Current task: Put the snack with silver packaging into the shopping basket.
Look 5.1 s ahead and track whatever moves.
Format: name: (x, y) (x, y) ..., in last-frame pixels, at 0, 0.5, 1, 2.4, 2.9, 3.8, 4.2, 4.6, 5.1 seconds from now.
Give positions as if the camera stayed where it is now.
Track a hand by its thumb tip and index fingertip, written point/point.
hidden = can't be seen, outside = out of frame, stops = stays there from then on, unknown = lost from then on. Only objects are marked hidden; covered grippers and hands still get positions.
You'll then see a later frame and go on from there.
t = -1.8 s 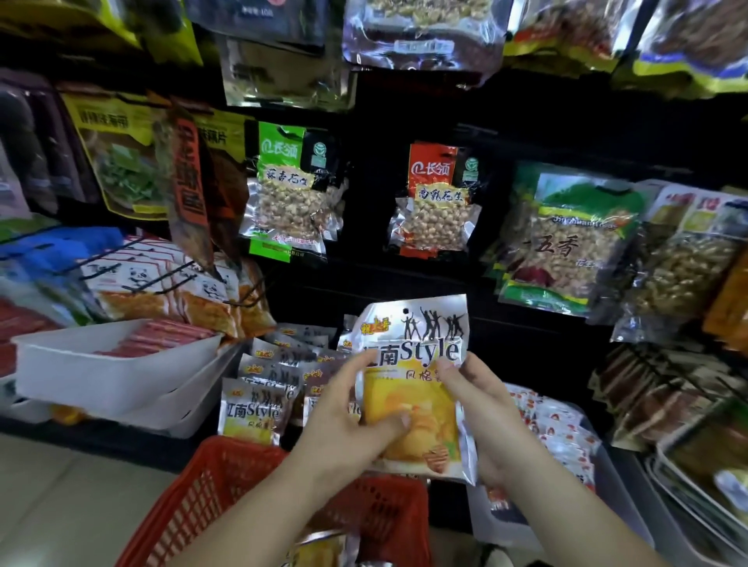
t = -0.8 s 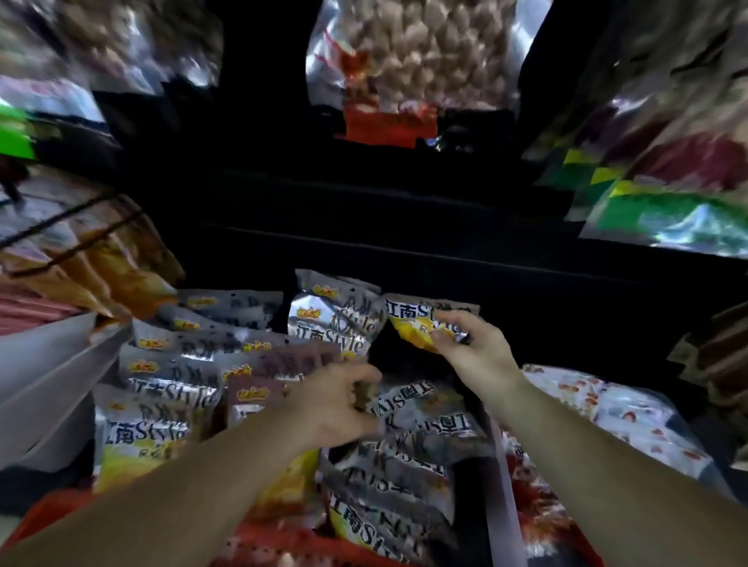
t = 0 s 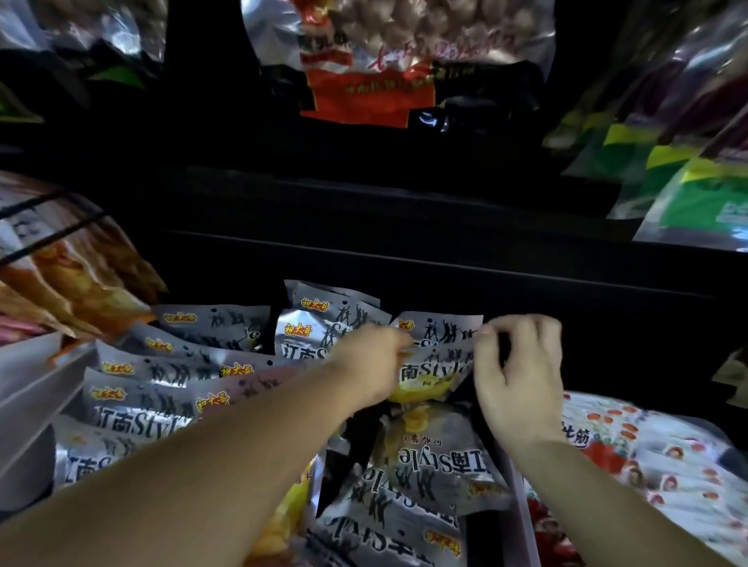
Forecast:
silver and yellow snack packet: hidden hidden hidden (370, 528) (379, 528) (375, 494) (383, 506) (384, 482) (384, 477)
left hand: (389, 357)/(405, 349) (394, 532)/(416, 470) (404, 399)/(424, 402) (358, 437)/(357, 420) (349, 555)/(368, 499) (365, 534)/(358, 483) outside/(368, 492) (360, 546)/(363, 473) (347, 548)/(369, 477)
right hand: (484, 332)/(481, 328) (427, 377)/(412, 338) (459, 387)/(447, 351) (439, 454)/(490, 478) (406, 472)/(429, 379) (416, 460)/(423, 456) (374, 522)/(397, 523) (393, 497)/(427, 480) outside/(380, 494)

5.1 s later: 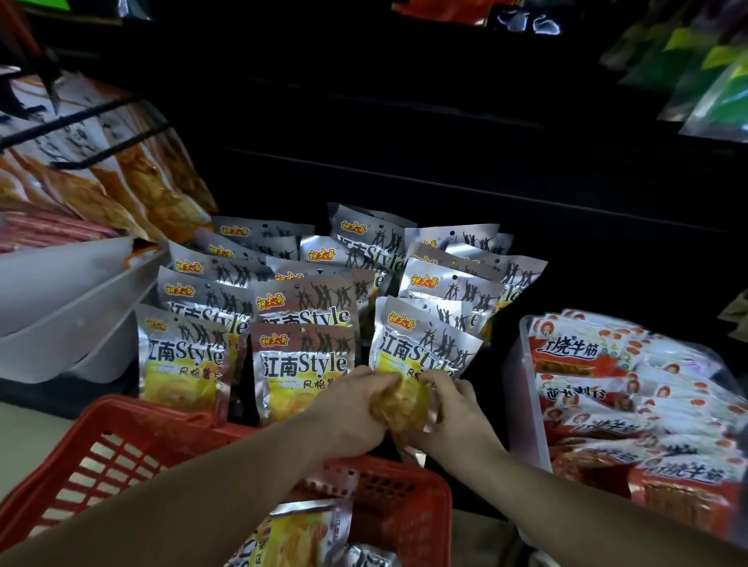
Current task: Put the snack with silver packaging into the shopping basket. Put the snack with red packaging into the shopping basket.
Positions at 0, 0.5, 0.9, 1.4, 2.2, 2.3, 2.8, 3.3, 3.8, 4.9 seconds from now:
silver and yellow snack packet: (415, 372) (410, 370) (414, 386) (492, 438) (419, 385) (416, 390) stops
red snack packet: hidden hidden hidden hidden hidden hidden hidden (629, 484) (613, 470) (598, 440)
left hand: (384, 420)/(402, 372) (377, 410)/(396, 374) (381, 407)/(392, 377) (498, 481)/(498, 411) (411, 395)/(411, 375) (409, 398)/(410, 375) (398, 390)/(397, 358) (577, 498)/(591, 500) (587, 434)/(594, 434) (574, 389)/(578, 390)
right hand: (400, 435)/(412, 384) (399, 427)/(411, 375) (421, 414)/(420, 395) (548, 475)/(538, 426) (450, 376)/(450, 371) (449, 362)/(443, 356) (453, 378)/(429, 352) (695, 537)/(702, 549) (692, 534)/(656, 503) (609, 437)/(633, 427)

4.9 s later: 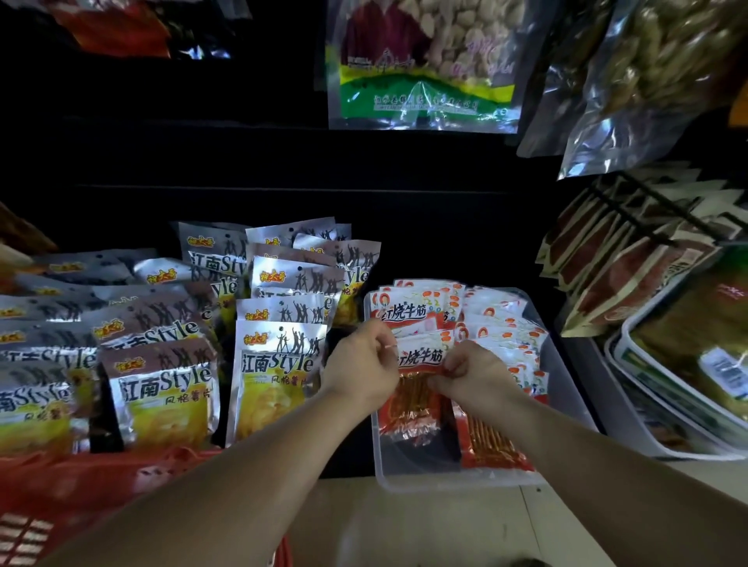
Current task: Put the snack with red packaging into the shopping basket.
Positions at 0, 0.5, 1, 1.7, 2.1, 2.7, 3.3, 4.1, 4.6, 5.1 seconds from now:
red snack packet: (416, 383) (426, 372) (438, 363) (465, 412) (454, 390) (487, 402) (488, 387) (421, 428) (415, 427) (424, 419)
left hand: (392, 346)/(392, 346) (397, 365)/(386, 344) (417, 363)/(396, 348) (446, 467)/(428, 351) (427, 402)/(425, 329) (451, 404)/(452, 353) (514, 429)/(493, 354) (391, 428)/(396, 404) (377, 414)/(386, 398) (391, 402)/(399, 399)
right hand: (429, 379)/(445, 366) (439, 362)/(455, 361) (449, 338)/(474, 323) (473, 513)/(465, 355) (461, 447)/(466, 343) (518, 369)/(529, 341) (516, 369)/(506, 306) (440, 416)/(434, 418) (424, 478)/(418, 493) (458, 418)/(442, 417)

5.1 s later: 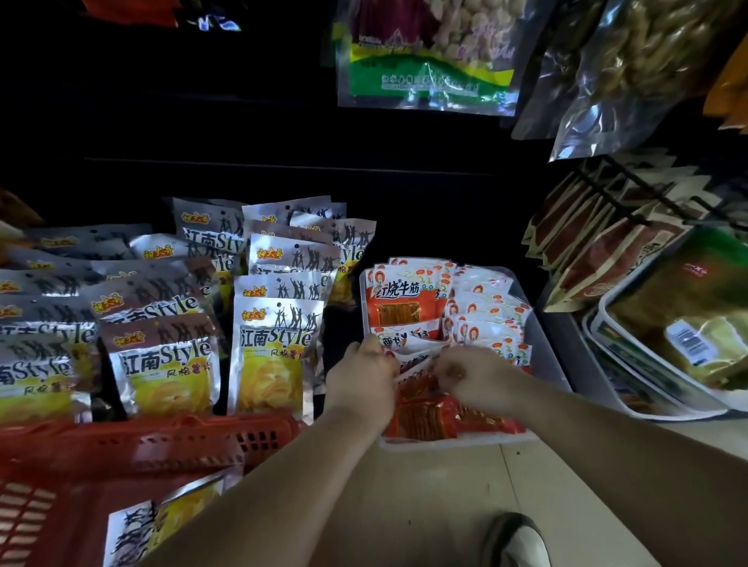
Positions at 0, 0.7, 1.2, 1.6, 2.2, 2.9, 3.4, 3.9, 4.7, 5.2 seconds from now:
red snack packet: (418, 386) (407, 352) (413, 350) (409, 361) (406, 343) (402, 352) (407, 355) (410, 340) (440, 328) (417, 340)
left hand: (388, 371)/(395, 368) (385, 319)/(390, 310) (389, 317)/(391, 314) (387, 332)/(395, 325) (384, 302)/(392, 296) (377, 321)/(384, 302) (386, 317)/(392, 313) (387, 305)/(391, 296) (423, 336)/(414, 313) (414, 377)/(391, 323)
right hand: (449, 384)/(435, 384) (428, 363)/(407, 334) (391, 374)/(393, 394) (398, 363)/(398, 394) (419, 328)/(441, 332) (409, 356)/(394, 319) (430, 351)/(432, 365) (420, 313)/(429, 307) (446, 292)/(462, 277) (431, 362)/(446, 259)

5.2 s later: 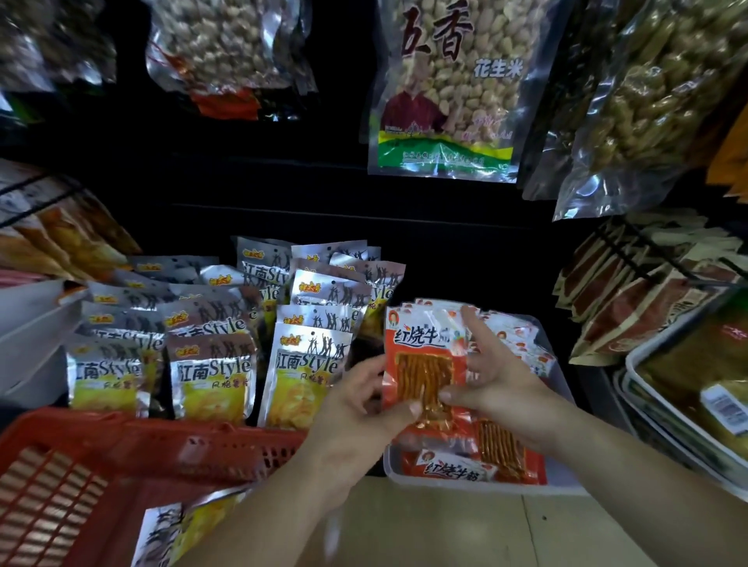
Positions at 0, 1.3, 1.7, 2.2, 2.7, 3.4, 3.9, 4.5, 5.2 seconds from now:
red snack packet: (425, 374) (435, 359) (425, 359) (441, 360) (434, 420) (432, 422) (431, 422) (430, 409) (387, 365)
left hand: (418, 408)/(402, 356) (415, 398)/(393, 334) (453, 386)/(427, 321) (408, 387)/(413, 350) (387, 427)/(417, 399) (396, 398)/(407, 403) (401, 394)/(407, 393) (400, 371)/(403, 371) (362, 329)/(365, 330)
right hand: (438, 396)/(459, 303) (449, 352)/(464, 298) (434, 351)/(426, 324) (474, 349)/(475, 348) (470, 464)/(441, 451) (458, 410)/(467, 416) (453, 399)/(462, 403) (460, 407)/(468, 391) (464, 427)/(428, 384)

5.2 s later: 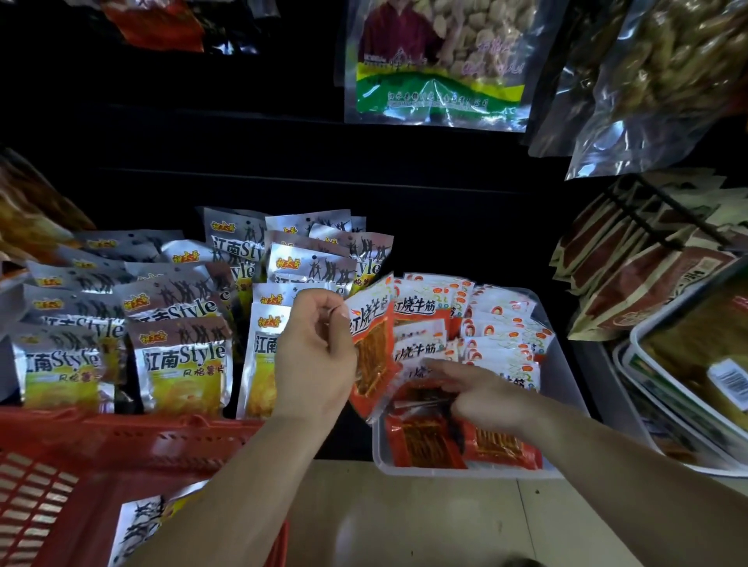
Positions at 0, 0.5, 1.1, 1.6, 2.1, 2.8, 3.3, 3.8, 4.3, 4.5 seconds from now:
red snack packet: (372, 348) (359, 374) (367, 369) (402, 386) (456, 330) (442, 384) (418, 361) (425, 362) (447, 367) (446, 374)
left hand: (344, 309)/(346, 310) (324, 323)/(323, 324) (332, 320)/(331, 318) (357, 322)/(355, 323) (384, 388)/(390, 364) (411, 394)/(400, 361) (414, 393)/(400, 348) (437, 402)/(441, 350) (422, 388)/(402, 334) (425, 391)/(407, 334)
right hand: (457, 409)/(418, 364) (417, 305)/(412, 338) (426, 313)/(417, 345) (401, 351)/(406, 339) (476, 307)/(484, 310) (443, 354)/(442, 326) (446, 361)/(440, 329) (420, 354)/(419, 322) (471, 343)/(475, 326) (464, 351)/(467, 333)

